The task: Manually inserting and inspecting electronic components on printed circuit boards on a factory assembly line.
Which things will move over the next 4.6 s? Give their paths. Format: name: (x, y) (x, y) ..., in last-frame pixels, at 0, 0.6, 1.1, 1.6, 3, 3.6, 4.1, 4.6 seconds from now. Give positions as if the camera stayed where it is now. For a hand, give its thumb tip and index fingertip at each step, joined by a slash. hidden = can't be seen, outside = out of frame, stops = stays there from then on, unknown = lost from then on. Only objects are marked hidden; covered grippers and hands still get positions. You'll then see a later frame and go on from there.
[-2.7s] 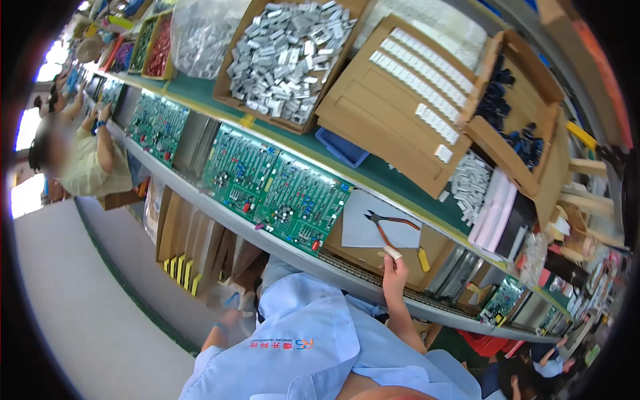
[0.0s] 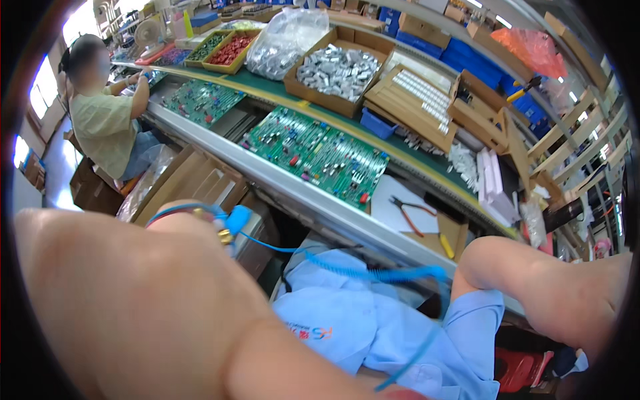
green circuit board: (345, 165) (345, 165) (345, 165) (345, 165) (345, 165) (345, 165) (345, 165) (346, 194)
green circuit board: (283, 138) (283, 138) (283, 138) (283, 138) (283, 138) (283, 138) (283, 138) (277, 154)

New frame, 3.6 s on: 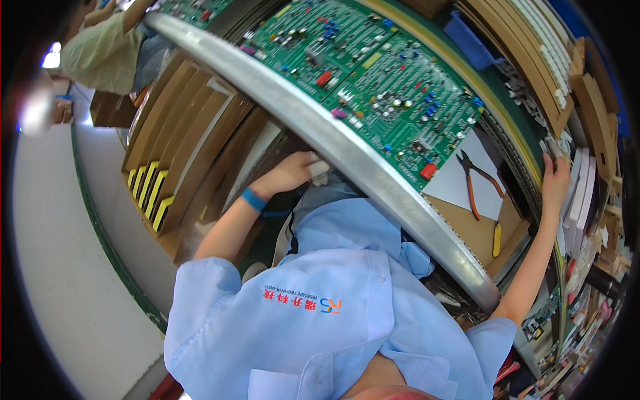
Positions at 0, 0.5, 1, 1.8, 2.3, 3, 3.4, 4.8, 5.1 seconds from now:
green circuit board: (410, 110) (410, 110) (397, 113) (478, 177) stops
green circuit board: (310, 48) (310, 48) (305, 46) (430, 109) stops
white plastic connector: hidden hidden hidden hidden (523, 123) (520, 109) (518, 99) (430, 153) hidden
white plastic connector: hidden hidden hidden hidden hidden hidden (537, 148) (495, 121) (496, 124)
left hand: (326, 166)/(326, 172) (354, 30)/(385, 13) outside (480, 69)/(499, 62) (513, 110)/(523, 113) (529, 121)/(526, 115) (520, 102)/(520, 95) (422, 158)/(414, 152) (425, 167)/(414, 163)
right hand: (548, 156)/(552, 149) (546, 151)/(547, 146) (543, 148)/(548, 150) (533, 133)/(536, 128) (537, 146)/(538, 139) (533, 142)/(539, 144) (533, 149)/(537, 141) (502, 130)/(501, 130) (508, 129)/(509, 123)

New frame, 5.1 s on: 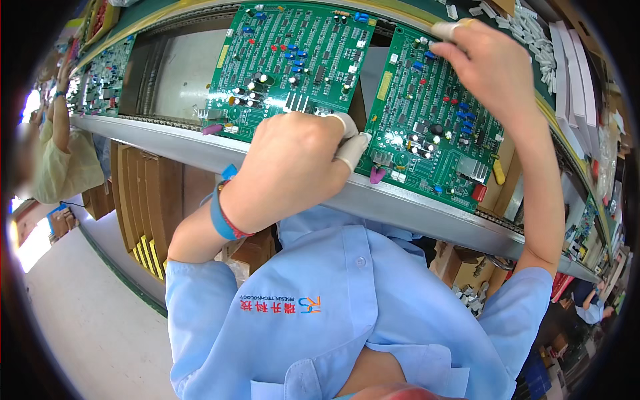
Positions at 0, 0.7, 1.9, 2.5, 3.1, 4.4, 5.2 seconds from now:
white plastic connector: (433, 42) (448, 53) stops
white plastic connector: hidden hidden hidden (178, 87) (187, 92) (222, 104) (222, 104)
left hand: (354, 139)/(341, 140) (355, 136)/(333, 136) outside (188, 81)/(196, 74) (189, 97)/(194, 78) (201, 69)/(197, 79) (210, 27)/(206, 23)
right hand: (450, 40)/(448, 31) (510, 42)/(513, 35) (513, 47)/(516, 42) (509, 17)/(513, 15) (503, 24)/(502, 18) outside (295, 1)/outside

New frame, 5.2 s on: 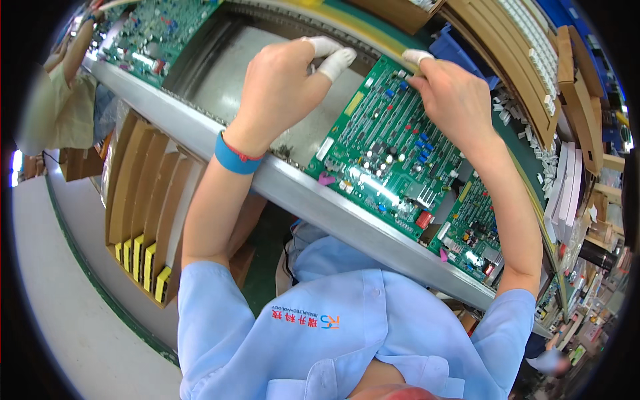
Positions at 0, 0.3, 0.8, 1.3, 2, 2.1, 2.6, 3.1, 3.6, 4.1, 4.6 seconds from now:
white plastic connector: (405, 64) (431, 97) stops
aluminium heat sink: hidden hidden hidden hidden hidden hidden (431, 36) (477, 196) (473, 222) (462, 250) (463, 250)
left hand: (344, 60)/(335, 49) (345, 48)/(348, 34) outside outside outside outside (456, 18)/(451, 5) (455, 190)/(467, 169) (454, 211)/(465, 201) (455, 229)/(463, 222) (453, 235)/(465, 230)
right hand: (419, 80)/(421, 68) (529, 135)/(533, 119) (568, 216)/(577, 211) (571, 210)/(580, 199) (571, 197)/(578, 192) (574, 197)/(580, 191) (585, 217)/(589, 209) (470, 243)/(480, 232) (475, 245)/(479, 242) (496, 239)/(506, 222) (504, 235)/(511, 221)

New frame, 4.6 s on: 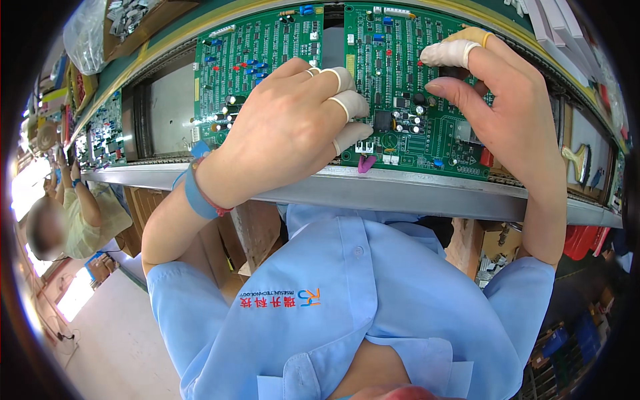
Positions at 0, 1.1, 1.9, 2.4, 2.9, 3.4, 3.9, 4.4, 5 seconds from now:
black cube relay: (452, 73) (354, 40) (216, 116) (217, 121) (222, 125) stops
aluminium heat sink: (364, 145) (387, 147) stops
aluminium heat sink: hidden hidden hidden (145, 124) (156, 152) (206, 130) (204, 139) (219, 142) (203, 145)
left hand: (353, 131)/(357, 116) outside (128, 98)/(129, 85) (154, 118)/(151, 111) (168, 138)/(162, 131) (201, 127)/(210, 115) (194, 135)/(203, 121) (208, 126)/(211, 114) (174, 32)/(176, 20)
right hand: (441, 87)/(431, 57) (364, 58)/(330, 27) (227, 118)/(206, 112) (227, 125)/(205, 117) (209, 113)/(185, 94) (358, 60)/(341, 36) (379, 54)/(366, 33) (387, 48)/(375, 29) (529, 28)/(525, 15)

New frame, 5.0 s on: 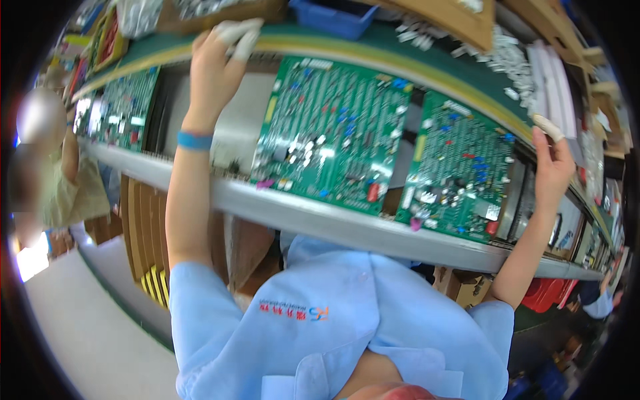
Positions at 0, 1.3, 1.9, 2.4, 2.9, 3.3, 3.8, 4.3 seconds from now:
white ceramic resistors: hidden hidden outside (424, 3) (435, 87) (435, 147) (431, 161) (410, 157)
black cylindrical capacitors: hidden hidden hidden hidden hidden (507, 196) (485, 211) (457, 212)
left hand: (254, 36)/(260, 24) outside outside unknown

